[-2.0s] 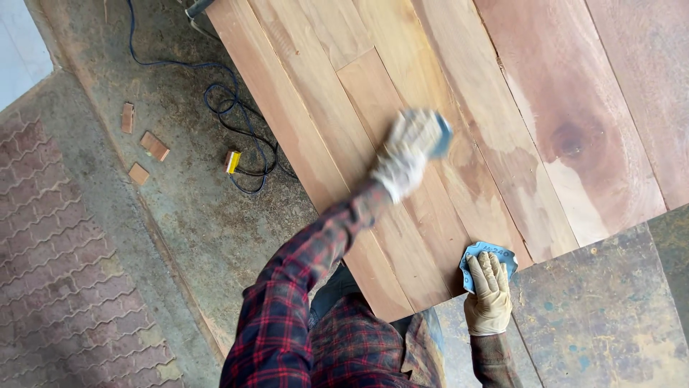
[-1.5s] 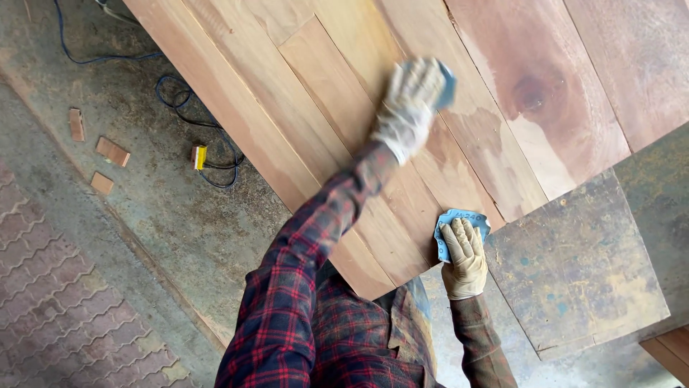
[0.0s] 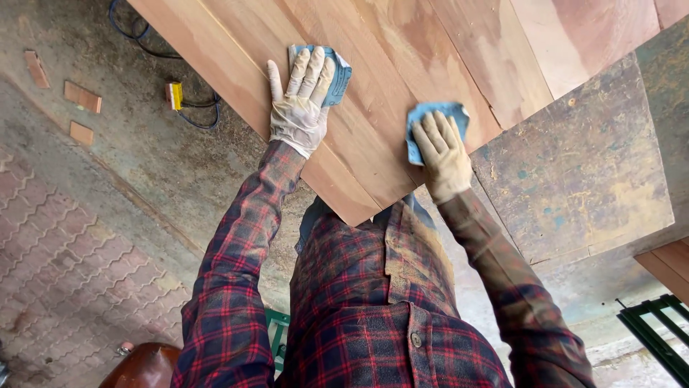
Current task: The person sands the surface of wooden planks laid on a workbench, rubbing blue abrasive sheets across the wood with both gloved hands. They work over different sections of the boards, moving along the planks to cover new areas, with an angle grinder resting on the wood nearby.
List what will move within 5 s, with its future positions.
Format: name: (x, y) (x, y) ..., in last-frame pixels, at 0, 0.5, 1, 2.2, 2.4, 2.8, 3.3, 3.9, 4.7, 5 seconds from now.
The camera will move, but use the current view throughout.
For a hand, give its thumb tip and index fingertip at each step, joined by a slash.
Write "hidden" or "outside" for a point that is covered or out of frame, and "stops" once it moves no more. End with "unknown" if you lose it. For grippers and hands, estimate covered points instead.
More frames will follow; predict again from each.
blue sandpaper sheet: (329, 74) (330, 75) (328, 76) (328, 79) (327, 75) (329, 78) (330, 81) (317, 60) (360, 173) (372, 172)
blue sandpaper sheet: (435, 128) (374, 134) (379, 121) (380, 119) (401, 154) (399, 156) (409, 142) (497, 113) stops
left hand: (329, 100)/(329, 59) (327, 102)/(330, 63) (326, 105)/(327, 65) (327, 104)/(328, 64) (326, 106)/(327, 66) (327, 106)/(327, 65) (336, 111)/(331, 69) (342, 94)/(327, 58) (387, 204)/(402, 181) (383, 212)/(394, 188)
right hand: (427, 148)/(416, 122) (372, 155)/(351, 132) (379, 143)/(359, 121) (385, 142)/(360, 118) (397, 175)/(381, 152) (398, 174)/(379, 153) (412, 158)/(390, 141) (492, 127)/(490, 102) (481, 122)/(486, 101) (482, 121)/(486, 101)

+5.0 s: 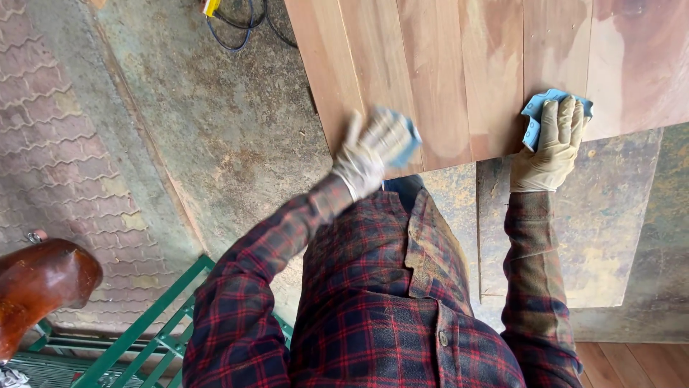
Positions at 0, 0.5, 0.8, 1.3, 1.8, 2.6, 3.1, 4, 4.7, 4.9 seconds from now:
blue sandpaper sheet: (401, 139) (430, 133) (394, 172) (419, 168) (389, 142) (346, 138) (379, 93) outside outside outside
blue sandpaper sheet: (553, 114) (549, 114) (552, 118) (554, 117) (526, 131) (376, 77) (448, 140) (447, 166) (422, 35) outside
left hand: (395, 184)/(416, 164) (418, 148)/(441, 124) (388, 177)/(411, 169) (402, 177)/(425, 162) (388, 162)/(405, 139) (341, 158)/(349, 127) (359, 102)/(387, 78) outside outside outside
right hand: (535, 123)/(551, 102) (534, 123)/(548, 101) (536, 125)/(550, 105) (539, 123)/(552, 105) (515, 153)/(516, 119) (376, 95)/(358, 69) (437, 154)/(439, 127) (430, 176)/(442, 152) (392, 66)/(413, 14) outside

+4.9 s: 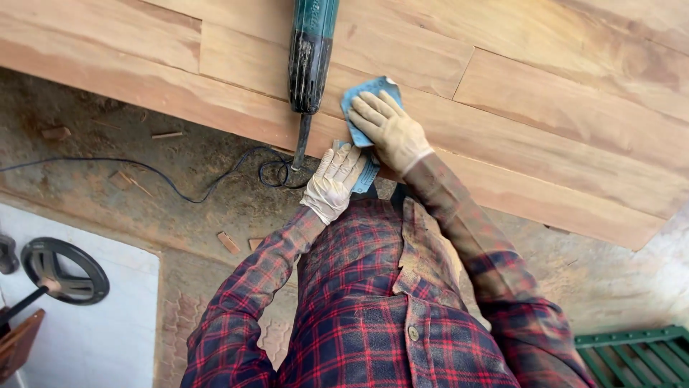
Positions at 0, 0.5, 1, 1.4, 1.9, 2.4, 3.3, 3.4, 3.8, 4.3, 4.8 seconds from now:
blue sandpaper sheet: (363, 168) (363, 174) (363, 173) (365, 171) (376, 162) (384, 161) (382, 158) (380, 156) (382, 155) (380, 155) (373, 156)
blue sandpaper sheet: (370, 107) (363, 110) (380, 112) (606, 190) (624, 210) (617, 230) (603, 200) (651, 211) (573, 167) (560, 153) (477, 103)
left hand: (350, 181)/(360, 157) (350, 185)/(364, 158) (350, 184)/(365, 159) (357, 184)/(370, 161) (373, 174)/(380, 149) (380, 172)/(387, 147) (378, 169)/(387, 145) (377, 168)/(385, 144) (380, 168)/(387, 140) (376, 168)/(382, 140) (370, 170)/(377, 141)
right hand: (381, 138)/(358, 113) (369, 136)/(347, 114) (380, 148)/(368, 118) (571, 190)/(584, 176) (588, 211)/(608, 191) (580, 224)/(605, 215) (572, 207)/(591, 184) (613, 205)/(639, 189) (560, 190)/(579, 157) (548, 173)/(566, 142) (485, 137)/(484, 93)

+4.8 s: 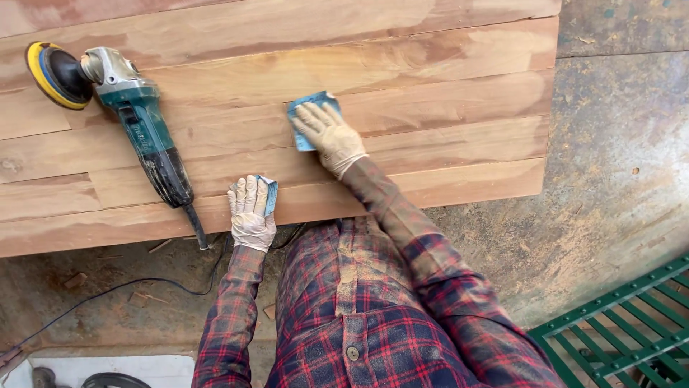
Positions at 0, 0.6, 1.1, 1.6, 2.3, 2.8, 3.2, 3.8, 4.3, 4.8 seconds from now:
blue sandpaper sheet: (266, 195) (261, 197) (260, 198) (261, 200) (259, 203) (260, 205) (260, 209) (256, 210) (252, 201) (252, 201)
blue sandpaper sheet: (312, 117) (308, 109) (349, 102) (293, 72) (273, 66) (412, 24) (318, 25) (420, 31) (445, 39) (545, 2)
left hand: (270, 207)/(261, 182) (268, 207)/(258, 184) (265, 209)/(256, 185) (265, 213)/(254, 187) (265, 217)/(253, 188) (266, 219)/(253, 190) (266, 223)/(256, 194) (262, 217)/(251, 192) (259, 207)/(244, 185) (263, 209)/(248, 186)
right hand: (340, 138)/(310, 108) (333, 130)/(303, 102) (372, 126)/(349, 94) (314, 100)/(291, 55) (290, 97)/(255, 60) (409, 47)/(389, 14) (349, 55)/(332, 28) (431, 47)/(430, 10) (448, 55)/(440, 16) (511, 26)/outside

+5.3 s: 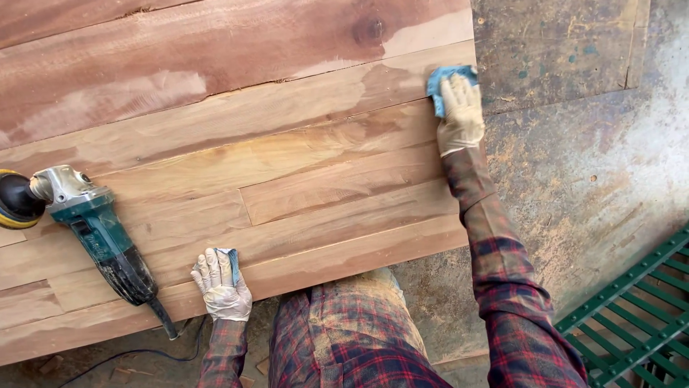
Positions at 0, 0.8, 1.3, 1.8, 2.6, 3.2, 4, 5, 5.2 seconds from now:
blue sandpaper sheet: (228, 265) (231, 270) (237, 243) (313, 200) (154, 181) (153, 222) (347, 227) (219, 248) (223, 249)
blue sandpaper sheet: (450, 87) (356, 105) (304, 169) (412, 181) (407, 181) (408, 180) (411, 183) (381, 203) (355, 205)
left hand: (240, 274)/(222, 255) (239, 275)/(220, 255) (243, 256)/(222, 233) (295, 212)/(289, 182) (183, 182)/(150, 170) (181, 225)/(142, 215) (333, 240)/(330, 213) (223, 265)/(209, 238) (229, 265)/(213, 238)
right hand: (451, 108)/(447, 80) (365, 133)/(339, 102) (323, 191)/(288, 171) (404, 194)/(398, 177) (405, 199)/(395, 177) (406, 197)/(397, 177) (407, 200)/(398, 180) (363, 219)/(353, 203) (350, 231)/(347, 209)

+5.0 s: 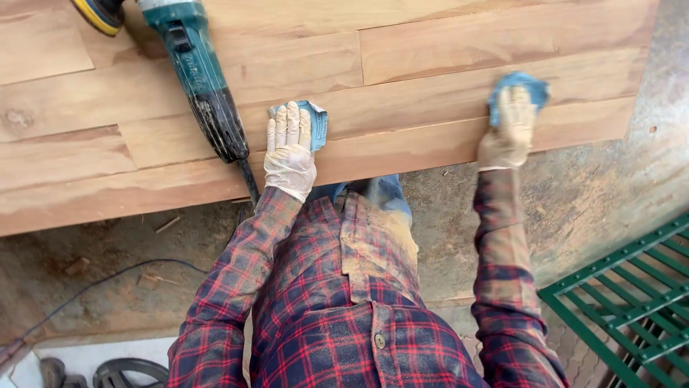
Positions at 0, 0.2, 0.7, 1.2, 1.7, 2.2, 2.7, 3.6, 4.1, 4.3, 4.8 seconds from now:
blue sandpaper sheet: (310, 125) (314, 127) (312, 127) (307, 127) (472, 139) (309, 145) (333, 147) outside (30, 171) outside outside
blue sandpaper sheet: (517, 97) (471, 103) (608, 106) (623, 138) (570, 125) (376, 108) (467, 108) (122, 205) (118, 200) (115, 176) outside
left hand: (309, 147)/(302, 110) (316, 148)/(308, 111) (317, 147)/(312, 112) (315, 146)/(318, 114) (449, 154)/(478, 127) (322, 163)/(303, 134) (343, 166)/(328, 138) (5, 207)/outside (35, 194)/(9, 167) outside outside
right hand: (480, 118)/(482, 93) (455, 133)/(461, 106) (570, 116)/(585, 98) (585, 149)/(605, 130) (552, 140)/(570, 111) (394, 132)/(362, 96) (460, 110)/(463, 91) (148, 222)/(104, 206) (144, 215)/(97, 194) (135, 190)/(94, 167) (19, 149)/outside

